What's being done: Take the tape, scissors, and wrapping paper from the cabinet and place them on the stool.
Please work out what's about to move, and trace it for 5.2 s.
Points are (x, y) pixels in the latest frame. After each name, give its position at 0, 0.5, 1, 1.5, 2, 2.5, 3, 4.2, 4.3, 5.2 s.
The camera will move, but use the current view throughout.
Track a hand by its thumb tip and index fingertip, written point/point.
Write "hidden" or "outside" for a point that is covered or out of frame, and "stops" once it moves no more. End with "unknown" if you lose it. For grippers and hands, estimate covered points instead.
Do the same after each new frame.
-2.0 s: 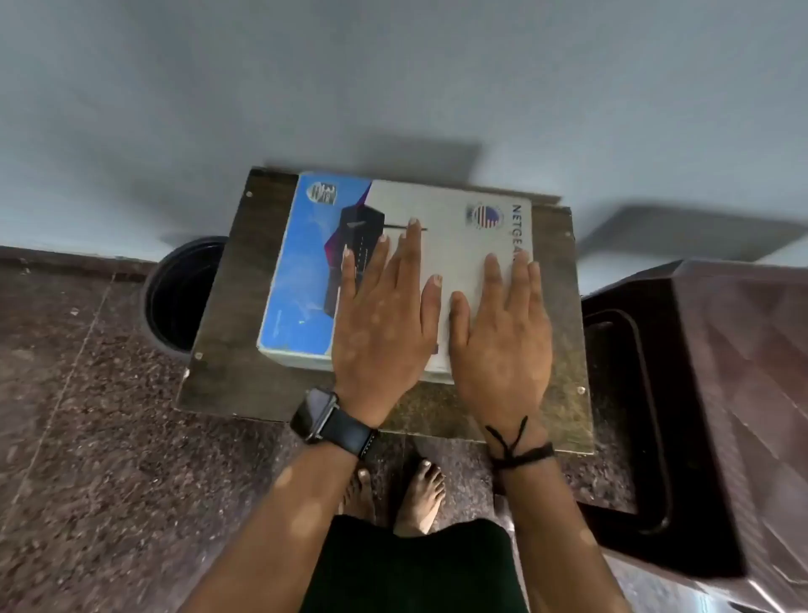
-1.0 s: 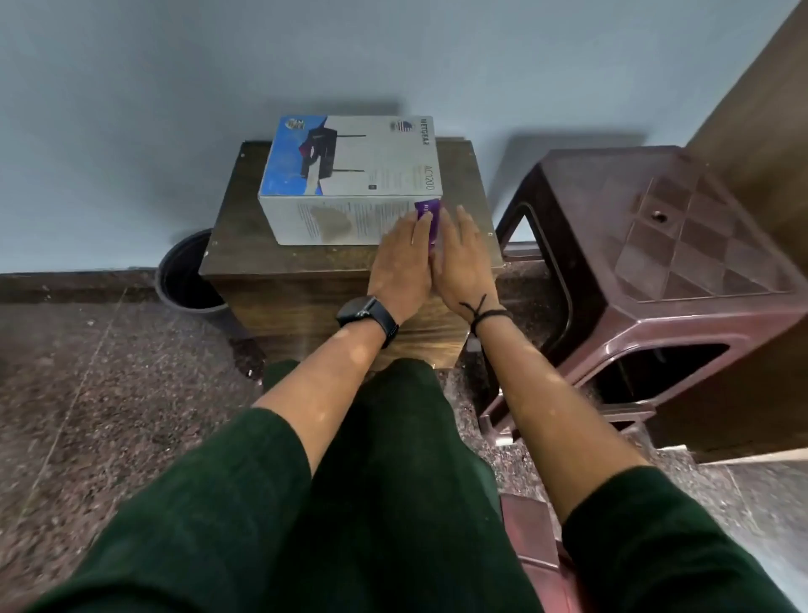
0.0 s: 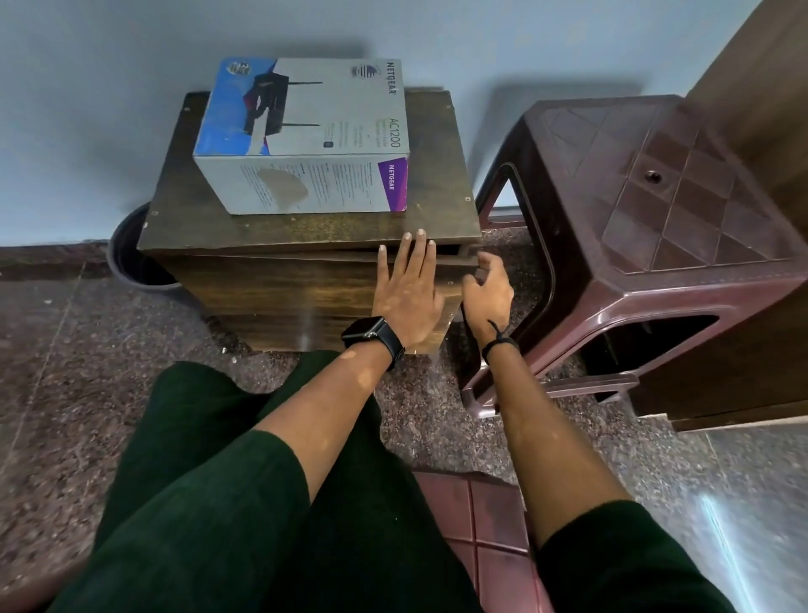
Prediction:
wooden cabinet door: (326, 301) (302, 372) (268, 375) (260, 362) (240, 336) (259, 336) (253, 328) stops
roll of clear tape: hidden (343, 262) (343, 262) (343, 262) (343, 262) (343, 262) (343, 262) (348, 261) (352, 261) (371, 297)
yellow-handled scissors: hidden (400, 260) (400, 260) (400, 260) (400, 260) (400, 260) (400, 260) (401, 268) (401, 268) (421, 318)
left hand: (437, 287)/(430, 237) (414, 311)/(414, 315) (383, 341)/(387, 356) (387, 337)/(390, 348) (374, 341)/(369, 340) (358, 333)/(357, 325) (362, 293)/(355, 266) (368, 261)/(326, 258) (375, 263)/(330, 261) (403, 300)/(363, 306)
right hand: (470, 278)/(480, 254) (484, 351)/(466, 357) (459, 399)/(441, 416) (436, 372)/(439, 392) (391, 373)/(391, 378) (379, 371)/(381, 375) (387, 285)/(388, 282) (403, 269)/(415, 269) (408, 271)/(417, 268) (420, 316)/(431, 306)

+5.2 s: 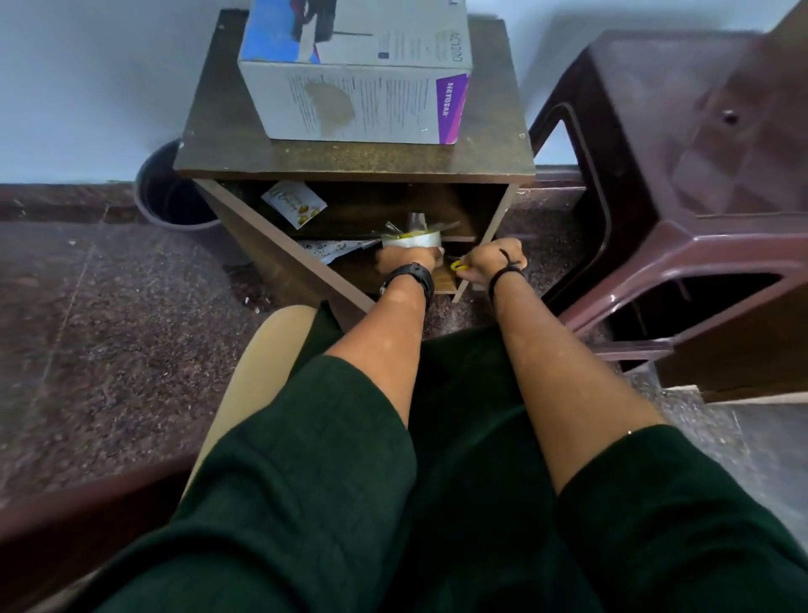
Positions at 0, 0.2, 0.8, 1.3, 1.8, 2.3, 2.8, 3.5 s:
wooden cabinet door: (288, 259) (288, 259) (288, 259) (288, 259) (288, 259) (288, 259) (296, 273) (271, 288)
roll of clear tape: (412, 238) (433, 247) (599, 188) (736, 121) (738, 146) (727, 157) stops
yellow-handled scissors: (460, 265) (485, 270) (655, 222) (785, 182) (771, 193) (764, 201) stops
left hand: (446, 243)/(400, 250) (466, 252)/(417, 251) (644, 201)/(561, 197) (765, 156)/(673, 136) (745, 181)/(672, 136) (648, 221)/(605, 173) (393, 292)/(393, 285) (336, 325)/(335, 275)
right hand: (460, 263)/(471, 254) (490, 266)/(497, 261) (664, 232)/(689, 220) (777, 193)/outside (793, 202)/(800, 210) (706, 262)/(697, 259) (425, 322)/(417, 326) (354, 378)/(355, 375)

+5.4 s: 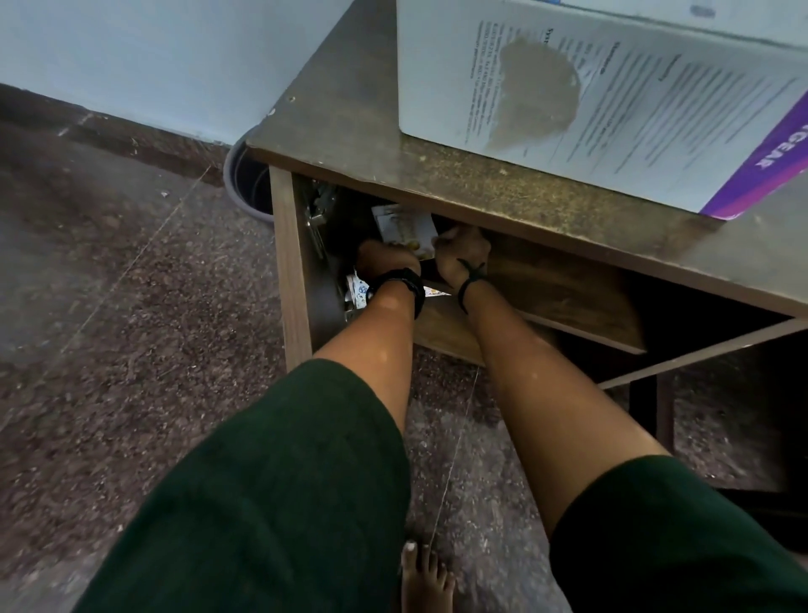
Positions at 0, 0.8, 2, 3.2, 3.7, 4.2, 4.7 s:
small white and orange card: (405, 231) (566, 460) outside outside stops
patterned wrapping paper roll: (360, 291) (360, 291) (360, 291) (360, 291) (360, 291) (360, 291) (389, 288)
left hand: (392, 247)/(384, 250) (536, 477)/(491, 456) outside outside (558, 437)/(578, 449) (457, 353)/(454, 349) (410, 299)/(389, 273)
right hand: (439, 238)/(440, 244) (607, 509)/(603, 495) outside outside (658, 449)/(639, 453) (487, 358)/(481, 365) (442, 342)/(437, 338)

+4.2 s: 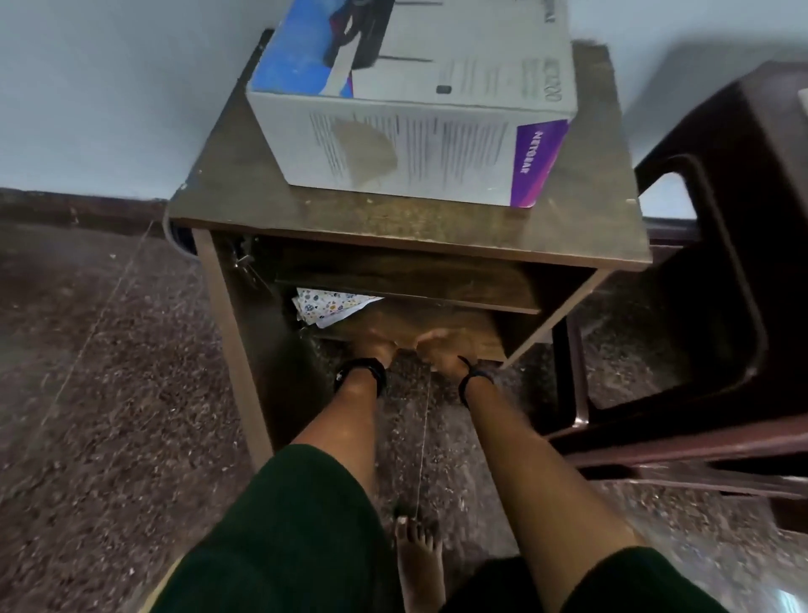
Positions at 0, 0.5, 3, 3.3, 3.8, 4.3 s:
patterned wrapping paper roll: (331, 306) (333, 301) outside hidden hidden hidden
left hand: (393, 344)/(392, 341) (353, 307)/(330, 288) outside unknown
right hand: (418, 343)/(414, 350) (389, 338)/(386, 335) unknown

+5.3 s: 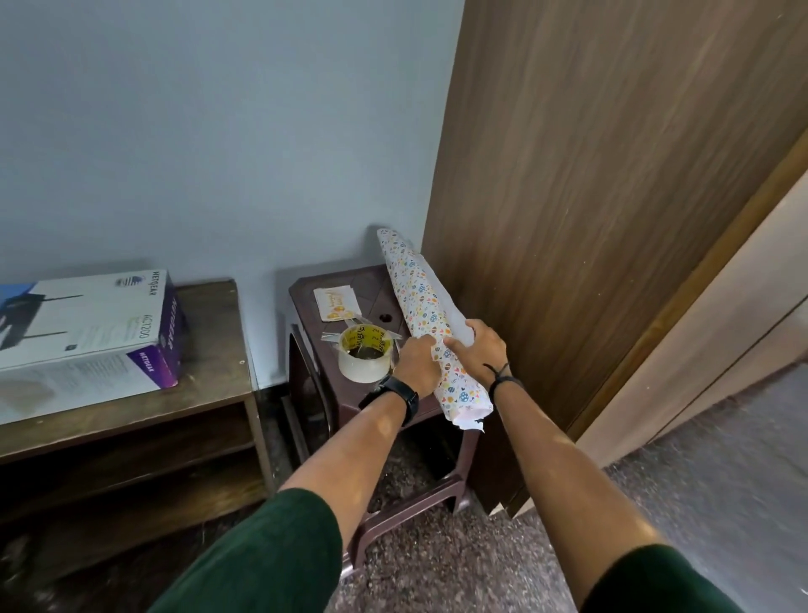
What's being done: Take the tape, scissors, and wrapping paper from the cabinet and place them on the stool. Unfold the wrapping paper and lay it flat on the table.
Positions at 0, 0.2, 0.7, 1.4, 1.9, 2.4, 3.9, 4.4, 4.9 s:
wooden cabinet door: outside outside outside outside outside (40, 521) (91, 504) stops
left hand: (431, 358)/(429, 339) (420, 357)/(422, 339) (123, 499)/(136, 479) outside (85, 574)/(98, 540) (88, 498)/(117, 446) (122, 390)/(116, 342) outside (12, 365)/outside
right hand: (445, 336)/(467, 322) (445, 329)/(456, 325) (152, 492)/(150, 498) outside (128, 546)/(117, 552) (173, 454)/(168, 444) (183, 373)/(194, 362) (120, 341)/(136, 325) (120, 320)/(136, 290)

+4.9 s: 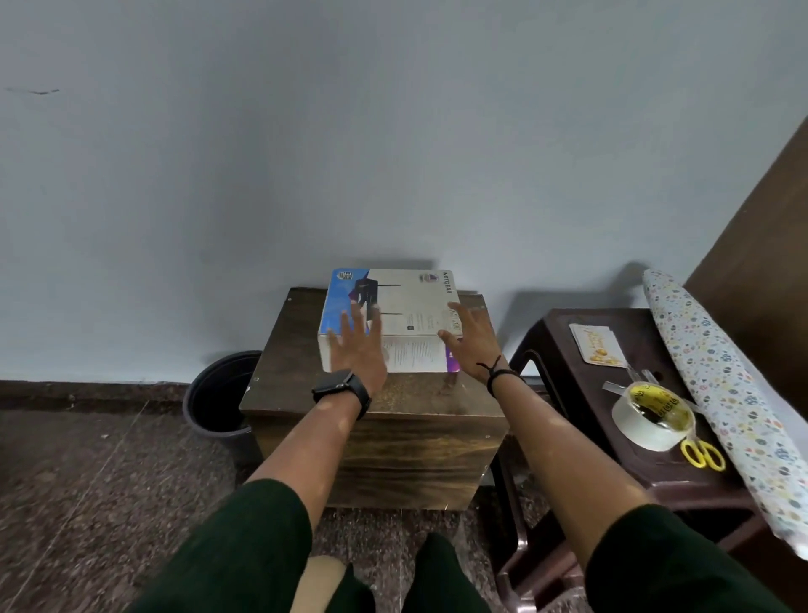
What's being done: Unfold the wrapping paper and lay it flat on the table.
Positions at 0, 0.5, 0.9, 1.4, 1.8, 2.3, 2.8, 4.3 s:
patterned wrapping paper roll: (732, 398) (732, 398) (748, 405) (761, 402) outside (506, 213) (392, 288) (363, 366)
left hand: (371, 348)/(371, 301) (710, 377)/(713, 336) (788, 454)/(754, 428) outside/(770, 434) outside/(785, 386) (508, 348)/(491, 286) (374, 395)/(366, 340) (326, 400)/(341, 401)
right hand: (441, 329)/(449, 304) (764, 335)/(761, 320) (786, 442)/(807, 430) outside outside (525, 294)/(534, 269) (396, 346)/(413, 328) (437, 382)/(429, 357)

